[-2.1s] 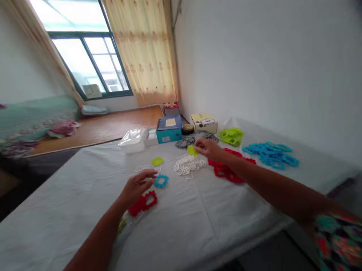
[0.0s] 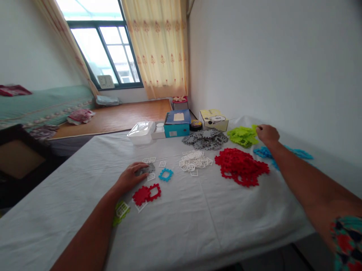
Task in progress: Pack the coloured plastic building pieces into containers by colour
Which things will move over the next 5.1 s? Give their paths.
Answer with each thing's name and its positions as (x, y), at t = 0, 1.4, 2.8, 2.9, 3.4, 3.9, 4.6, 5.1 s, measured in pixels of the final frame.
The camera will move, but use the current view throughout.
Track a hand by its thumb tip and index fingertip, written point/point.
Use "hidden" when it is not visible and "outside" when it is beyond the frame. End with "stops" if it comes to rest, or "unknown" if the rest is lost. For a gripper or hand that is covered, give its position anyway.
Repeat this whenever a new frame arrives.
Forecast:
grey plastic tile: (149, 169) (189, 140) hidden hidden hidden hidden hidden hidden
red toothed square frame: (154, 192) (154, 192) (154, 192) (154, 192) (147, 193) (155, 201) (182, 178) (229, 155)
red toothed solid tile: (141, 196) (141, 196) (141, 196) (141, 196) (141, 196) (143, 206) (165, 186) (165, 186)
left hand: (149, 174)/(149, 167) (146, 167)/(149, 164) (143, 169)/(147, 166) (141, 168)/(144, 165) stops
right hand: (257, 129)/(258, 128) (188, 140)/(186, 138) (251, 149)/(249, 144) (219, 161)/(215, 155) (141, 204)/(139, 195) (151, 216)/(146, 202) (182, 185)/(171, 171) (221, 154)/(224, 149)

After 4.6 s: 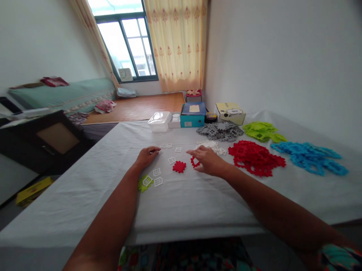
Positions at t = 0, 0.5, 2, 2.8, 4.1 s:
red toothed square frame: (196, 161) (243, 145) hidden hidden hidden
lime green toothed piece: (145, 183) (145, 183) (145, 183) (159, 173) (160, 154)
left hand: (158, 152)/(160, 151) (159, 152)/(162, 150) (159, 148)/(162, 146) (157, 144)/(161, 142) (158, 151)/(161, 148)
right hand: (196, 166)/(186, 153) (234, 143)/(237, 139) unknown

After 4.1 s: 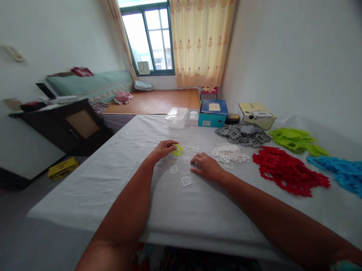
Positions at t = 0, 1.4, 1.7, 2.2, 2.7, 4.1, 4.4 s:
small white window piece: (186, 181) (186, 181) (186, 181) (186, 181) (186, 181) (193, 162) (207, 141)
small white window piece: (196, 149) (195, 148) (214, 138) hidden hidden hidden hidden
right hand: (192, 170)/(191, 165) (196, 150)/(197, 149) (211, 139)/(212, 139) (192, 152)/(190, 150) (197, 146)/(195, 141) (195, 166)/(196, 165) (201, 144)/(200, 145)

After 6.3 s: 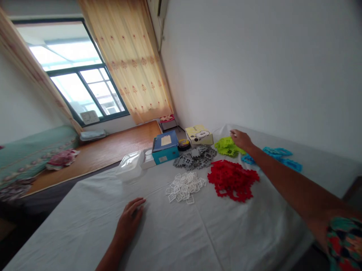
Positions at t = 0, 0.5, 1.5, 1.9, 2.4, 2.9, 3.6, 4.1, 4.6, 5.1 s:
clear plastic container: (131, 166) (131, 166) (131, 166) (131, 166) (131, 166) (131, 166) (127, 173) (115, 238) stops
clear plastic lid: (130, 161) (130, 161) (130, 161) (130, 161) (130, 161) (130, 161) (129, 168) (88, 212) (96, 228) (92, 231)
left hand: (142, 208)/(145, 202) (147, 208)/(150, 201) (147, 209)/(150, 205) (147, 210)/(150, 207) (145, 212)/(149, 209) (134, 203)/(138, 196) (124, 184)/(128, 181) (83, 219)/(88, 205) (73, 262)/(63, 256) (132, 235)/(138, 226)

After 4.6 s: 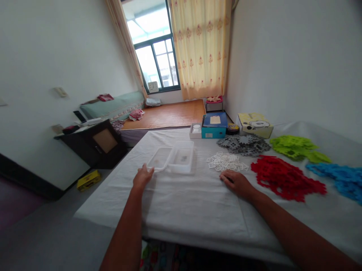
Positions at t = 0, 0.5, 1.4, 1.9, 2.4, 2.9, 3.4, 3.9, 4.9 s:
bunch of red building pieces: hidden (273, 167) (273, 167) (271, 164) (278, 160) (279, 158) (272, 153) (187, 151) (180, 147)
left hand: (152, 167)/(147, 162) (182, 170)/(185, 167) (181, 152)/(182, 148) (179, 155)/(180, 150) (180, 156)/(181, 151) (180, 156)/(181, 152) (180, 156)/(181, 152) (175, 152)/(181, 151) (171, 150)/(179, 148)
right hand: (222, 178)/(220, 181) (259, 172)/(259, 154) (267, 175)/(263, 161) (275, 171)/(268, 158) (283, 164)/(279, 152) (285, 161)/(282, 150) (271, 156)/(266, 145) (186, 154)/(184, 145) (176, 151)/(178, 141)

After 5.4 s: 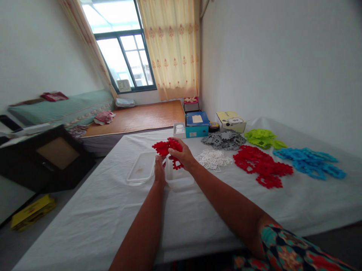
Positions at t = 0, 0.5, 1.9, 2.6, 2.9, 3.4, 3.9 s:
bunch of red building pieces: (169, 151) (169, 153) (180, 166) stops
right hand: (169, 151)/(170, 140) (172, 146)/(167, 144) (246, 161)/(241, 149) (248, 169)/(242, 151) (251, 168)/(243, 151) unknown

